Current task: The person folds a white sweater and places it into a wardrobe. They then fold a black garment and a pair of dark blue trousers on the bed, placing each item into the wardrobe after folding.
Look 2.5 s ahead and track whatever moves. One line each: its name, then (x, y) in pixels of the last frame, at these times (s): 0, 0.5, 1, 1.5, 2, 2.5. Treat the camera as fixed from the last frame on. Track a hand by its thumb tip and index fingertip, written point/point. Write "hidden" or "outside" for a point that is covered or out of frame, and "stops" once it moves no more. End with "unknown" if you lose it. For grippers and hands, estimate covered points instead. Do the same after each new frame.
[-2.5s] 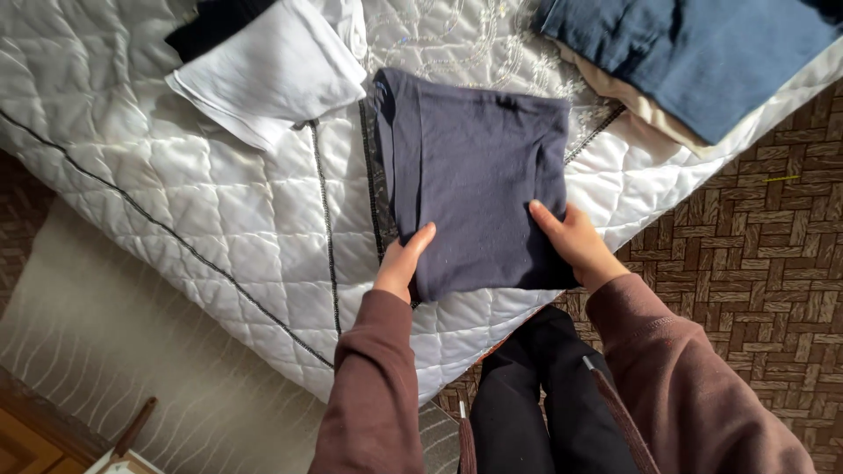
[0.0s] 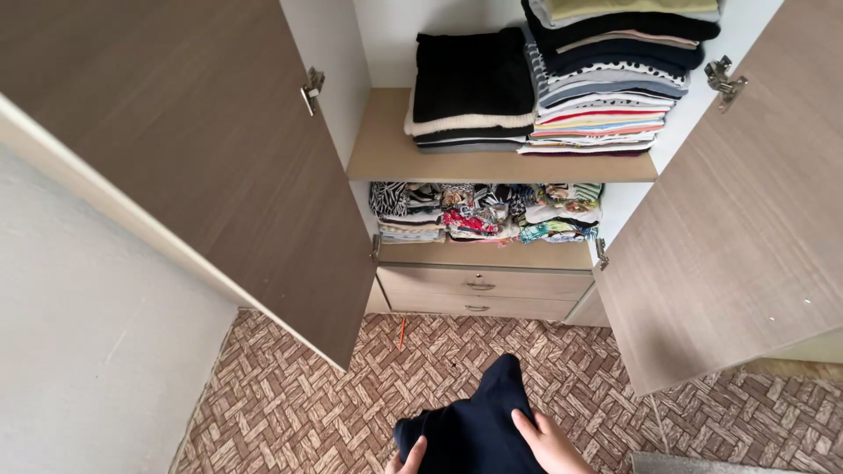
folded dark navy garment: (474, 428) (437, 342) (408, 252) (471, 43) (478, 72) (470, 72)
right hand: (514, 414)/(515, 432) (466, 329)/(477, 348) (421, 228)/(416, 238) outside (520, 49)/(530, 36) (515, 68)/(516, 39)

